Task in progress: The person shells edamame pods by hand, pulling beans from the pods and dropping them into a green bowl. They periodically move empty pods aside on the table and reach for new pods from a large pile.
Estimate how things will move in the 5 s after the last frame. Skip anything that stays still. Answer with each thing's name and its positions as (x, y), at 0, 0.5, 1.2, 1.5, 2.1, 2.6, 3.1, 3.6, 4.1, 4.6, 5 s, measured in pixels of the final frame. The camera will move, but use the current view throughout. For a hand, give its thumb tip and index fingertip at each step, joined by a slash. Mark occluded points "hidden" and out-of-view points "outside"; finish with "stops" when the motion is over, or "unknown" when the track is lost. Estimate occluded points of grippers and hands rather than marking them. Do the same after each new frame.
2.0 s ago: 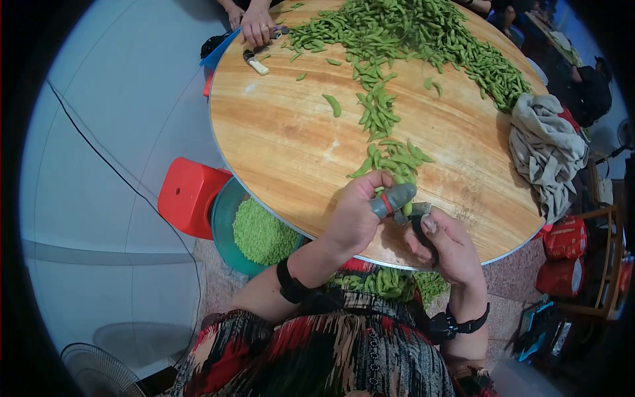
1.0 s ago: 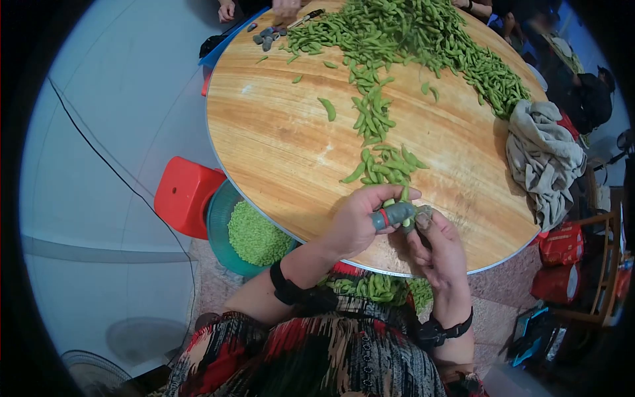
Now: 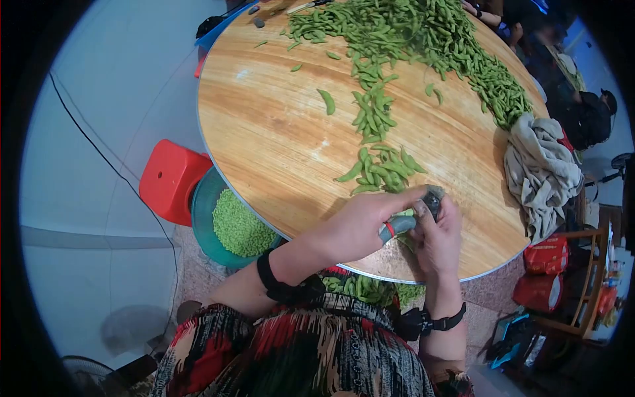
small black-handled knife: (433, 207) (429, 197) (424, 184) (422, 201) (414, 240) (420, 238) (426, 236) (413, 278) (424, 198) (414, 242) (417, 246)
green edamame pod: (409, 213) (399, 238) hidden hidden hidden hidden hidden hidden hidden hidden hidden
green edamame pod: hidden hidden hidden (394, 213) (402, 204) (402, 214) (396, 235) (410, 327) hidden hidden hidden
green edamame pod: hidden hidden hidden hidden hidden hidden hidden hidden (403, 190) (401, 210) (410, 221)
left hand: (407, 222)/(425, 190) (396, 225)/(399, 221) (229, 215)/(232, 195) (386, 214)/(401, 208) (405, 215)/(408, 212) (414, 228)/(414, 214) (382, 245)/(403, 207) (362, 226)/(373, 213) (372, 204)/(377, 185) (400, 202)/(399, 202) (408, 219)/(406, 219)
right hand: (418, 204)/(418, 197) (419, 214)/(419, 204) (410, 183)/(418, 171) (405, 218)/(394, 218) (420, 225)/(407, 236) (417, 227)/(407, 235) (409, 231)/(414, 215) (402, 290)/(396, 280) (411, 199)/(421, 195) (418, 224)/(405, 238) (423, 227)/(410, 233)

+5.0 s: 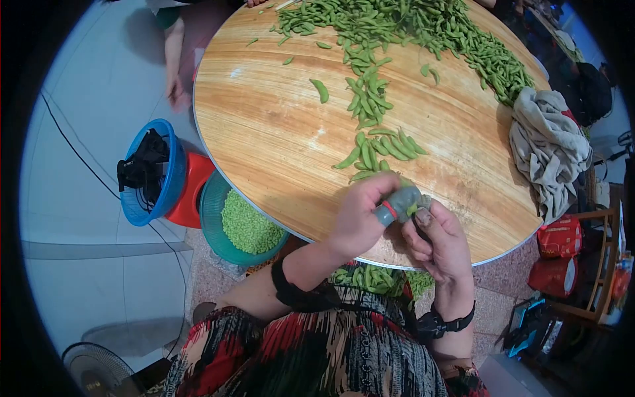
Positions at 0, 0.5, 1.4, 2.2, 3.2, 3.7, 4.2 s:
small black-handled knife: (420, 229) hidden hidden hidden hidden (421, 200) hidden
green edamame pod: (411, 202) (405, 202) (430, 210) hidden hidden hidden hidden
green edamame pod: hidden hidden hidden (403, 198) (389, 199) (390, 209) (427, 242)
left hand: (409, 200)/(406, 201) (407, 215)/(409, 201) (375, 208)/(383, 187) (393, 205)/(397, 181) (402, 220)/(402, 208) (389, 224)/(396, 173) (379, 214)/(388, 191)
right hand: (424, 208)/(411, 216) (418, 215)/(409, 222) (435, 190)/(430, 179) (409, 197)/(403, 203) (401, 216)/(393, 219) (401, 199)/(403, 181) (410, 215)/(401, 201)

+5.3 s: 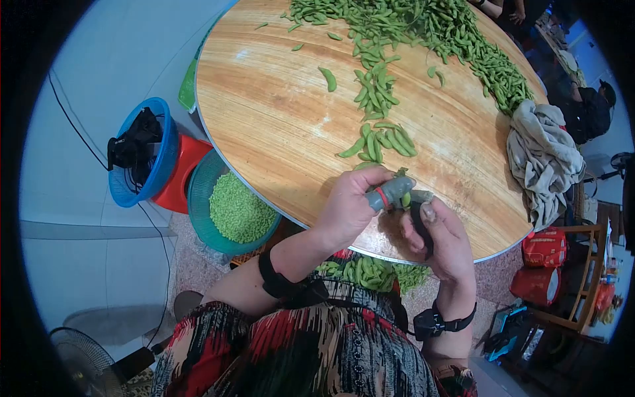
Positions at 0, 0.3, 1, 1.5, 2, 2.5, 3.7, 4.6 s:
small black-handled knife: (420, 224) (413, 227) (416, 228) (424, 191) (429, 159) hidden hidden (440, 197)
green edamame pod: (405, 195) (398, 199) (408, 196) (414, 223) hidden hidden hidden hidden
green edamame pod: (405, 138) (405, 138) (405, 138) (405, 138) (405, 138) (412, 183) (403, 174) (406, 217)
left hand: (397, 191)/(411, 181) (394, 193)/(398, 191) (399, 203)/(406, 179) (387, 225)/(420, 200) (359, 171)/(373, 170) (401, 178)/(406, 171) (406, 189)/(405, 177) (410, 209)/(424, 170)
right hand: (429, 200)/(409, 215) (414, 209)/(400, 218) (417, 205)/(410, 213) (421, 203)/(414, 188) (419, 158)/(423, 150) (419, 190)/(415, 183) (417, 197)/(409, 197) (425, 195)/(424, 182)

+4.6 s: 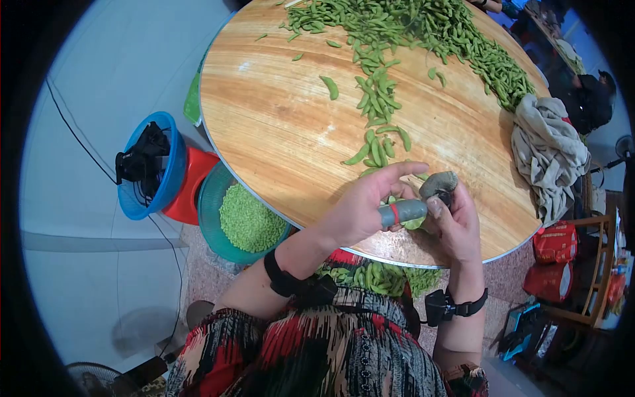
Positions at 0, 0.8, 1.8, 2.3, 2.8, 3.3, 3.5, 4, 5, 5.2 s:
small black-handled knife: (446, 199) hidden hidden (428, 213) (434, 183) hidden hidden hidden hidden hidden
green edamame pod: hidden (400, 186) (407, 197) (403, 183) hidden hidden hidden hidden hidden hidden
green edamame pod: hidden (416, 172) (416, 172) (416, 172) (412, 170) (415, 203) (408, 222) (479, 207) (476, 203) (455, 202)
left hand: (416, 213)/(428, 174) (411, 204)/(417, 192) (418, 222)/(412, 213) (407, 197)/(411, 190) (219, 188)/(220, 177) (398, 243)/(411, 224) (407, 240)/(409, 224) (232, 216)/(231, 211) (225, 219)/(230, 220) (287, 296)/(307, 277)
right hand: (431, 199)/(429, 185) (426, 197)/(417, 203) (423, 219)/(411, 218) (419, 204)/(416, 199) (428, 183)/(432, 172) (426, 221)/(420, 213) (425, 221)/(422, 203) (476, 213)/(471, 205) (474, 209)/(470, 201) (459, 209)/(457, 206)

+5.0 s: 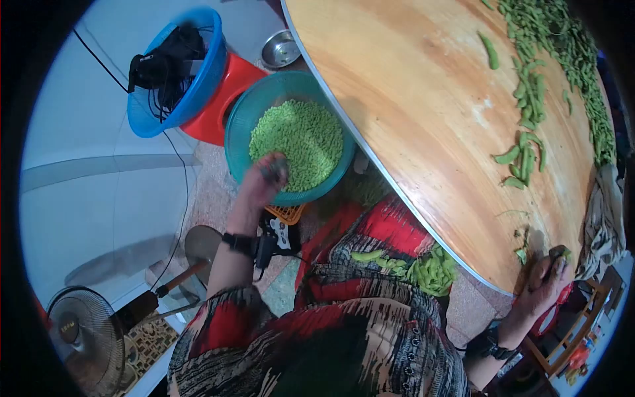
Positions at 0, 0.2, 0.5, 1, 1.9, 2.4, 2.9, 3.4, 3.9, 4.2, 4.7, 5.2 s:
small black-handled knife: hidden hidden hidden hidden hidden hidden hidden hidden hidden hidden (561, 268) (534, 276)
green edamame pod: (567, 256) (556, 249) (555, 264) (561, 250) (546, 261) (552, 257) hidden hidden hidden hidden hidden hidden
green edamame pod: hidden hidden hidden hidden hidden hidden (553, 203) (555, 224) (553, 203) (563, 210) hidden hidden
left hand: (271, 155)/(278, 158) (390, 320)/(421, 299) (556, 281)/(560, 267) (556, 251)/(554, 248) (554, 238)/(544, 238) (561, 237)/(554, 248) (554, 222)/(558, 206) (561, 216)/(564, 212) (549, 211)/(558, 194) (556, 220)/(567, 206) (559, 245)/(567, 231) (538, 258)/(543, 253)
right hand: (561, 258)/(559, 248) (554, 254)/(553, 250) (546, 279)/(548, 270) (555, 269)/(547, 276) (552, 267)/(535, 282) (547, 252)/(541, 253) (556, 232)/(550, 231) (558, 227)/(552, 229) (559, 214)/(555, 212) (566, 229)/(562, 232) (561, 256)/(565, 255) (532, 269)/(538, 266)

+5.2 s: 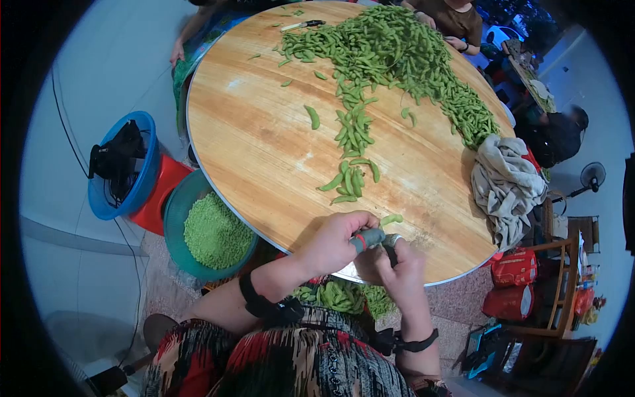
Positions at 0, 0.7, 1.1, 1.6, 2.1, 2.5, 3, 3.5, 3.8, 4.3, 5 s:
small black-handled knife: (391, 254) (388, 247) (386, 242) (383, 254) hidden hidden hidden hidden hidden hidden hidden
green edamame pod: hidden (373, 193) (371, 218) (373, 239) (378, 222) (379, 221) (371, 249) (378, 233) (338, 308) hidden hidden
green edamame pod: hidden hidden hidden hidden hidden hidden hidden hidden hidden (376, 194) (369, 210)
left hand: (377, 237)/(382, 232) (357, 203)/(366, 192) (371, 208)/(375, 206) (377, 223)/(376, 227) (375, 229)/(384, 216) (368, 220)/(375, 206) (370, 234)/(373, 230) (365, 244)/(370, 235) (297, 197)/(311, 184) (358, 209)/(371, 195) (381, 219)/(381, 216)
right hand: (384, 250)/(390, 245) (381, 196)/(382, 205) (389, 222)/(378, 233) (384, 236)/(374, 243) (390, 229)/(377, 224) (389, 230)/(381, 233) (377, 247)/(370, 251) (373, 243)/(365, 248) (361, 260)/(365, 259) (384, 206)/(381, 207) (383, 226)/(372, 230)

